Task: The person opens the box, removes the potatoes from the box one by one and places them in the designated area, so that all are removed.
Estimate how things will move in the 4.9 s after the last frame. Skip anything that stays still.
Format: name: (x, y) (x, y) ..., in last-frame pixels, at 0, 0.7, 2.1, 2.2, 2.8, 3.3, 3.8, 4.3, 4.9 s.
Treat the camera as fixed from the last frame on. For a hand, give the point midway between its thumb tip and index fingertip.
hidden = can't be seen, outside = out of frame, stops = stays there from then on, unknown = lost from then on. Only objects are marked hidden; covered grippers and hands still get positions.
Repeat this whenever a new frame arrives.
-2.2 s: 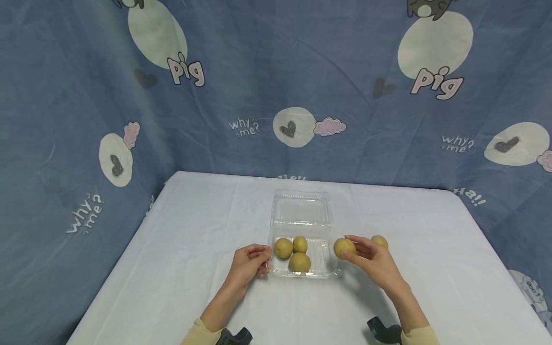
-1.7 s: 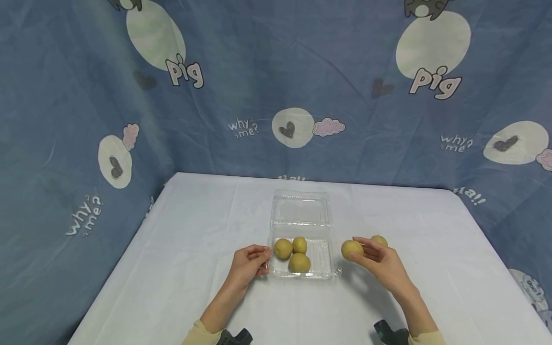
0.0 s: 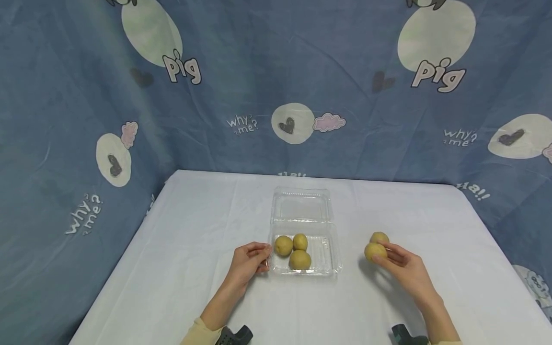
yellow potato: (375, 252) (384, 253) (392, 249) (393, 249) (396, 244) stops
right hand: (368, 247) (376, 246) (385, 243) (385, 243) (389, 239) stops

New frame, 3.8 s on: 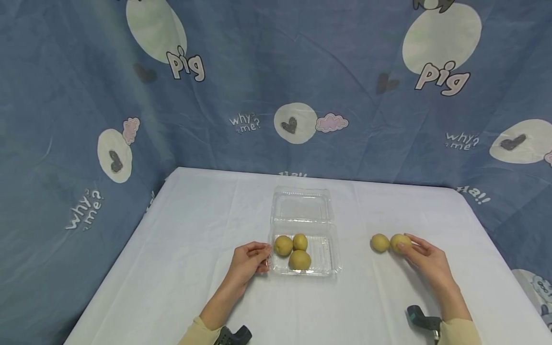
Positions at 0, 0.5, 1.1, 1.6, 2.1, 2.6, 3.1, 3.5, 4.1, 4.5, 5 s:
right hand: (393, 239) (391, 238) (390, 238) (393, 237) (398, 239) (401, 248) (385, 252) (378, 253) (372, 253) (365, 251) (360, 251)

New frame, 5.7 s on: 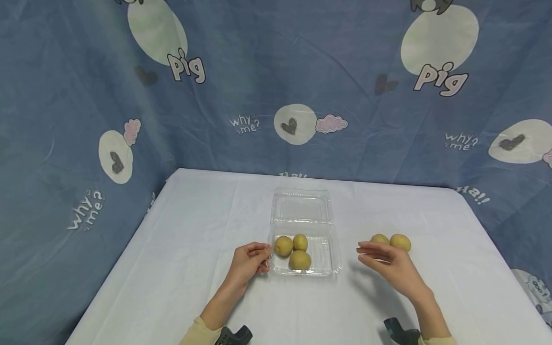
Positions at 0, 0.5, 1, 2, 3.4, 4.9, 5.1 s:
right hand: (350, 250) (341, 248) (333, 250) (313, 252) (295, 256) (285, 258) (285, 258)

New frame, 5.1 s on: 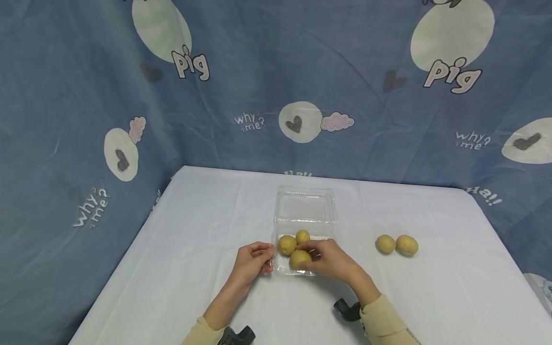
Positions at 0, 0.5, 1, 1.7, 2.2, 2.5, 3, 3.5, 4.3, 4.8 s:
yellow potato: (301, 260) (303, 257) (308, 256) (318, 253) (327, 252) (331, 251) (338, 253) (344, 258) (348, 258) (360, 261)
right hand: (289, 258) (292, 254) (298, 252) (311, 250) (319, 249) (324, 248) (331, 250) (337, 253) (343, 255) (356, 258)

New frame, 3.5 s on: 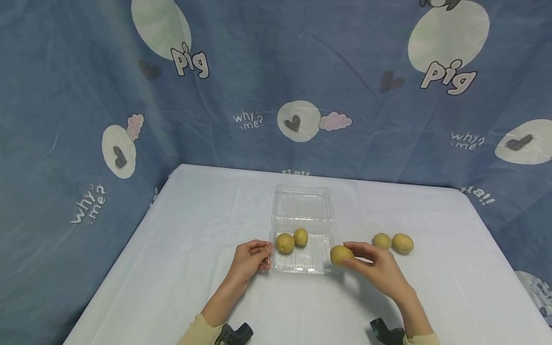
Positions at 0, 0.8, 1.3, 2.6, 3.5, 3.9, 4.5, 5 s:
yellow potato: (342, 256) (345, 256) (357, 259) (379, 266) (385, 264) (387, 264) stops
right hand: (335, 251) (340, 253) (353, 255) (373, 260) (380, 258) (381, 257) (384, 258) (392, 263)

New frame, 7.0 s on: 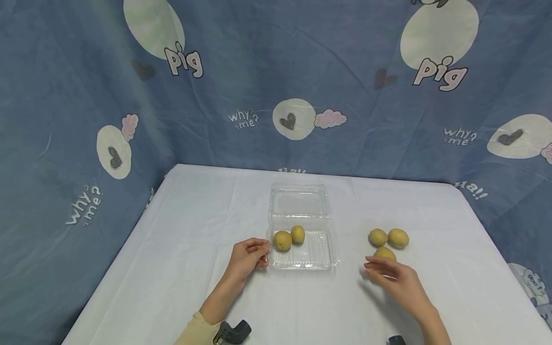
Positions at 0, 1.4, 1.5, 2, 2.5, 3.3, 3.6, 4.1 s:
right hand: (358, 264) (331, 251) (331, 250) (328, 247) (321, 243) (308, 243) (303, 240) (299, 239)

